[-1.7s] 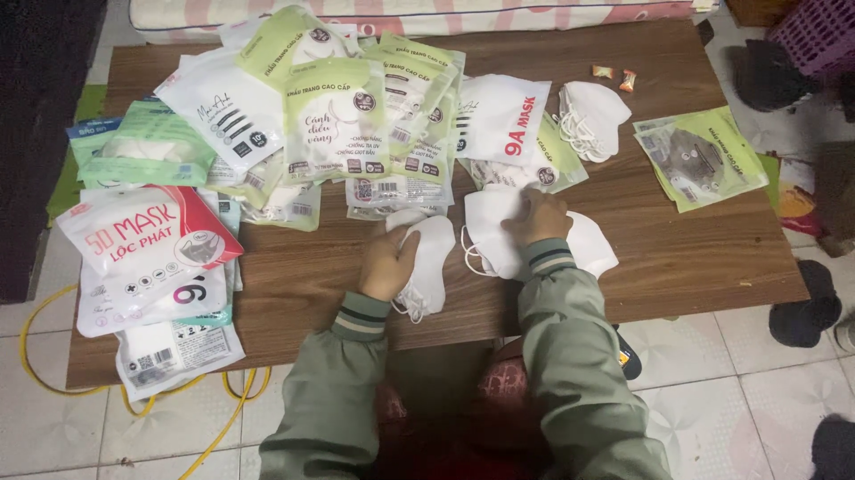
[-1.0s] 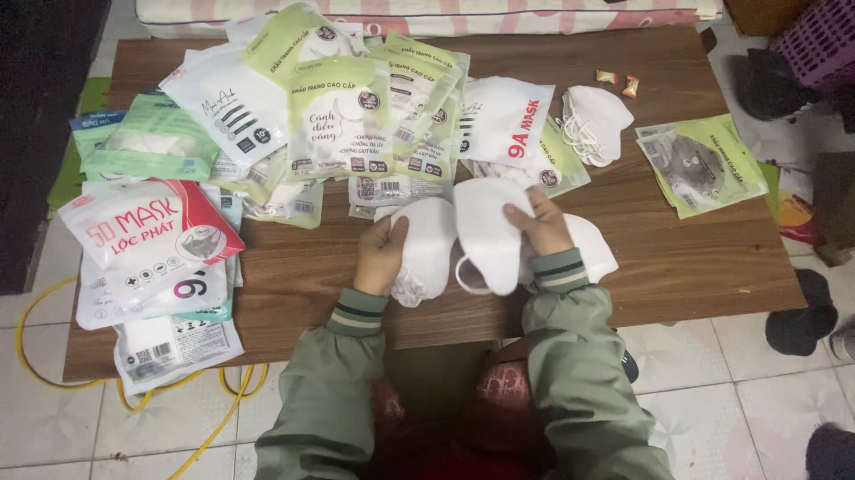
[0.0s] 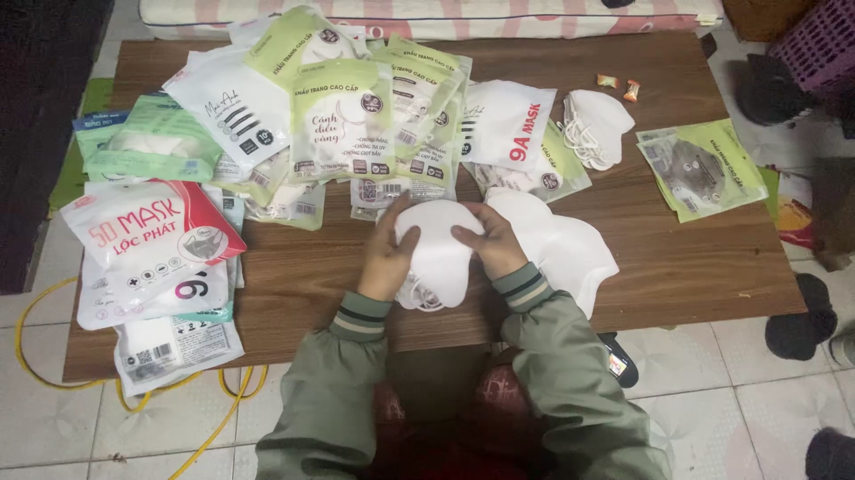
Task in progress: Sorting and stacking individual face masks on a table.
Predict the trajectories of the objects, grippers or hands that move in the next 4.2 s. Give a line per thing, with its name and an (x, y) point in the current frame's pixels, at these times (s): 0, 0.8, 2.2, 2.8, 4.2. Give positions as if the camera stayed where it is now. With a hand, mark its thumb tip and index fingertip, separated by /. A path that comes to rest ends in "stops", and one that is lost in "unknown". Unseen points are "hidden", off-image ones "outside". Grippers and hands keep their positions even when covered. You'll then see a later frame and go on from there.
white folded face mask: (521, 224) (512, 232) (441, 254) (435, 252) hidden
white folded face mask: hidden hidden (521, 223) (509, 232) (427, 248)
left hand: (415, 228)/(406, 194) (412, 234)/(425, 223) (407, 214)/(427, 225) (412, 226)/(416, 226) (408, 230)/(420, 220)
right hand: (455, 229)/(460, 208) (516, 227)/(542, 195) (458, 221)/(464, 209) (517, 212)/(528, 193) (525, 225)/(542, 203)

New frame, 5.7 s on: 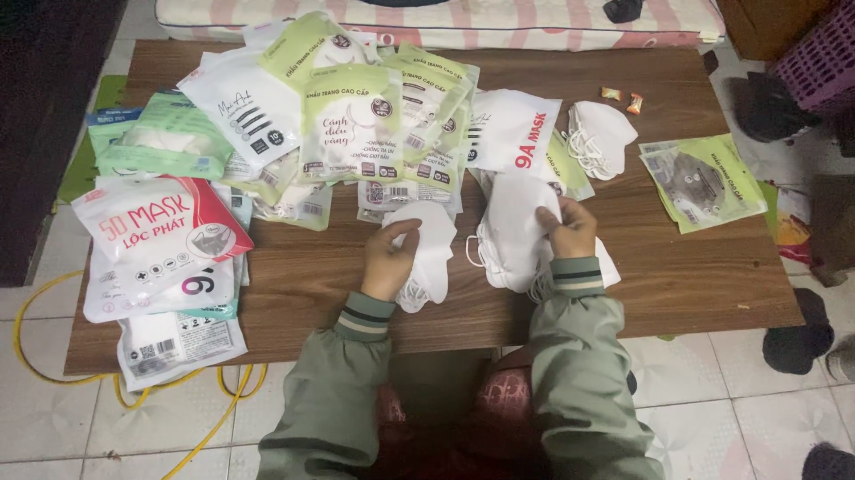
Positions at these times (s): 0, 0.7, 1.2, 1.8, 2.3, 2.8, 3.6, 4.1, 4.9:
white folded face mask: (518, 229) (438, 257) (427, 255) hidden hidden hidden hidden hidden hidden
white folded face mask: hidden (508, 239) (514, 241) (463, 256) (443, 260) (439, 262) hidden hidden hidden
white folded face mask: hidden hidden hidden (520, 229) (520, 229) (509, 241) (448, 260) (440, 258) (432, 255)
right hand: (541, 208)/(546, 200) (499, 221)/(501, 208) (531, 230)/(550, 208) (487, 221)/(490, 216) (477, 220)/(479, 213) (524, 233)/(544, 208) (467, 225)/(470, 222) (516, 227)/(532, 204) (539, 204)/(542, 200)

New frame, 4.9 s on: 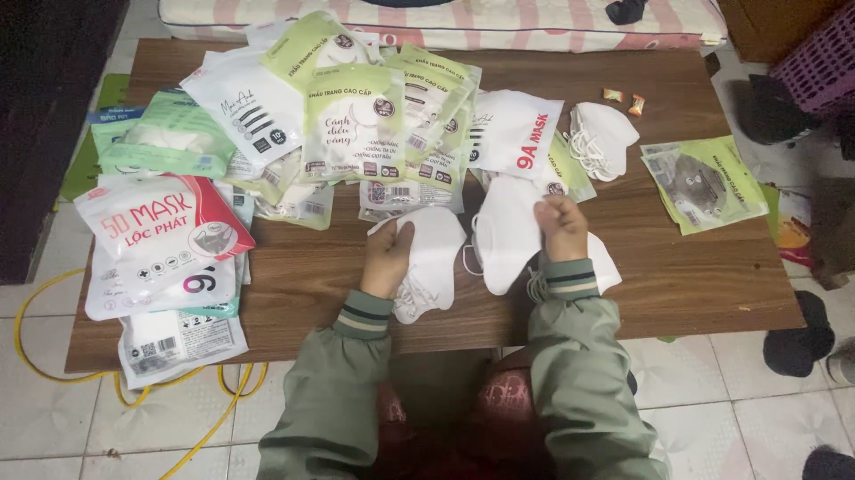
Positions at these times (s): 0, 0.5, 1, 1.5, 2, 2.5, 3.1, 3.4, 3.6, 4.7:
stack of white face masks: (427, 265) (430, 269) (431, 267) (429, 266) (427, 266) (434, 267) (366, 217) (361, 224) (368, 228) (424, 260)
white folded face mask: (508, 232) (448, 261) (441, 262) (435, 260) (432, 259) hidden hidden hidden hidden hidden
white folded face mask: hidden (512, 232) (512, 232) (500, 244) (511, 228) (451, 261) hidden hidden hidden hidden
small pile of white face masks: hidden hidden hidden hidden hidden hidden (419, 260) (409, 264) (410, 273) (502, 237)
left hand: (407, 224)/(415, 223) (418, 227)/(425, 227) (418, 228)/(419, 214) (417, 239)/(427, 226) (421, 235)/(426, 227) (435, 229)/(433, 232) (336, 197)/(345, 190) (334, 200)/(340, 194) (348, 200)/(351, 191) (406, 237)/(406, 234)
right hand: (539, 204)/(541, 201) (472, 224)/(475, 222) (450, 236)/(456, 220) (517, 229)/(536, 212) (530, 207)/(535, 199) (473, 228)/(475, 224) (428, 245)/(454, 229) (404, 249)/(437, 219) (407, 269)/(432, 229) (505, 237)/(524, 207)

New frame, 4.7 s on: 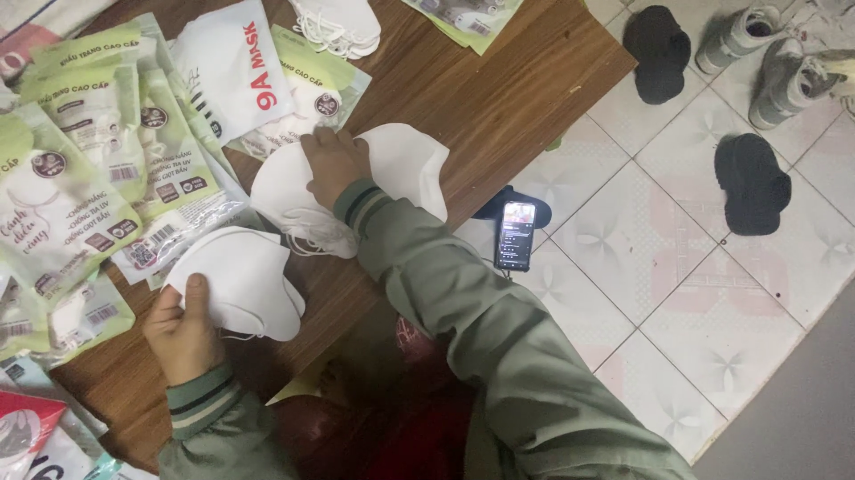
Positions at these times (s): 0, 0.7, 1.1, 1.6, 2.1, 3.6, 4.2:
stack of white face masks: (240, 283) (239, 285) (252, 288) (260, 284) (254, 282) stops
small pile of white face masks: (301, 197) (294, 213) stops
white folded face mask: (294, 187) (275, 200) (275, 251) (271, 261) (256, 280) (247, 276) (249, 276)
left hand: (195, 281)/(196, 274) (188, 280)/(199, 281) (189, 273)/(208, 269) (195, 268)/(219, 271) (175, 278)/(205, 271) (186, 274)/(195, 268) (207, 276)/(203, 260)
right hand: (316, 184)/(308, 141) (279, 157)/(280, 148) (269, 206)/(269, 192) (264, 215)/(263, 205) (285, 238)/(240, 208) (285, 219)/(260, 187) (323, 173)/(323, 129)

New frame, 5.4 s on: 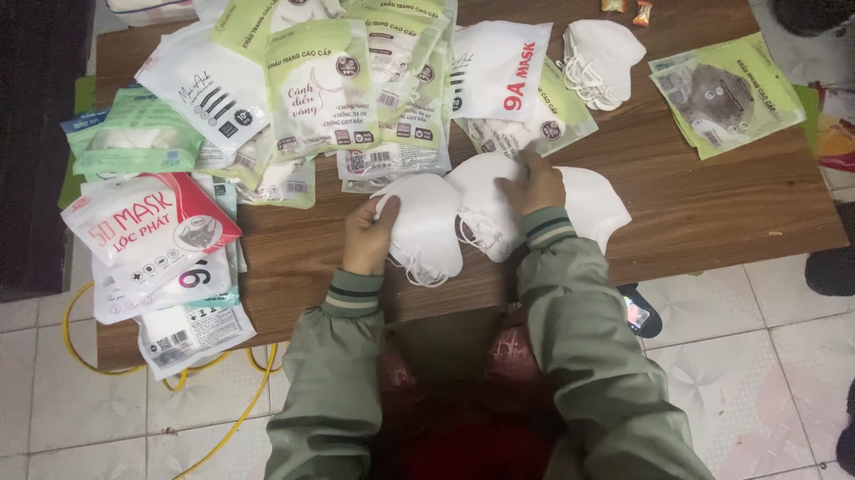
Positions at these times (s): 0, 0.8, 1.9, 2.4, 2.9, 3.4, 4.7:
stack of white face masks: (422, 227) (426, 234) (417, 244) (414, 240) (420, 243) (421, 235) (419, 235)
small pile of white face masks: (489, 204) (489, 204) (489, 204) (489, 204) (489, 204) (489, 204) (475, 225)
white folded face mask: (489, 200) (466, 200) (421, 239) hidden hidden hidden hidden
white folded face mask: hidden hidden (478, 213) (473, 204) (440, 222) (426, 221) hidden
right hand: (504, 181)/(523, 155) (497, 167)/(501, 161) (501, 185)/(506, 168) (501, 164)/(504, 155) (466, 185)/(468, 181) (493, 199)/(509, 173) (481, 190)/(483, 173)

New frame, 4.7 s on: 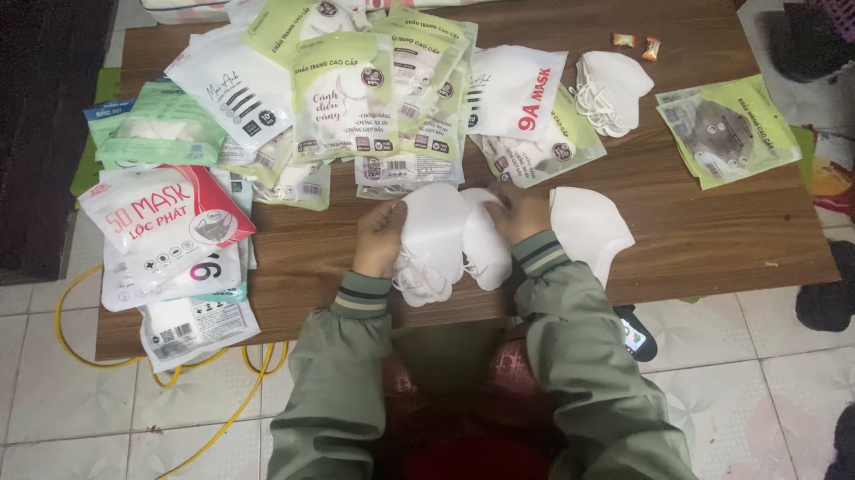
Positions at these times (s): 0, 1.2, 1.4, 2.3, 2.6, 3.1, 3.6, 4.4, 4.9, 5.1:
small pile of white face masks: (486, 237) (495, 240) (495, 240) (493, 229) (504, 214) (462, 245) (459, 246) (454, 251) (460, 245) (456, 244)
left hand: (398, 203)/(409, 201) (412, 206)/(411, 185) (424, 221)/(437, 212) (405, 213)/(415, 202) (400, 216)/(412, 202) (418, 211)/(430, 213) (416, 210)/(428, 214) (393, 204)/(401, 211) (404, 204)/(415, 209) (406, 205)/(420, 210)
right hand: (491, 205)/(492, 190) (458, 220)/(463, 200) (476, 204)/(478, 196) (516, 198)/(518, 193) (528, 180)/(530, 171) (475, 204)/(478, 197) (473, 205)/(475, 199) (468, 222)/(470, 199) (481, 204)/(484, 192) (478, 205)/(481, 194)

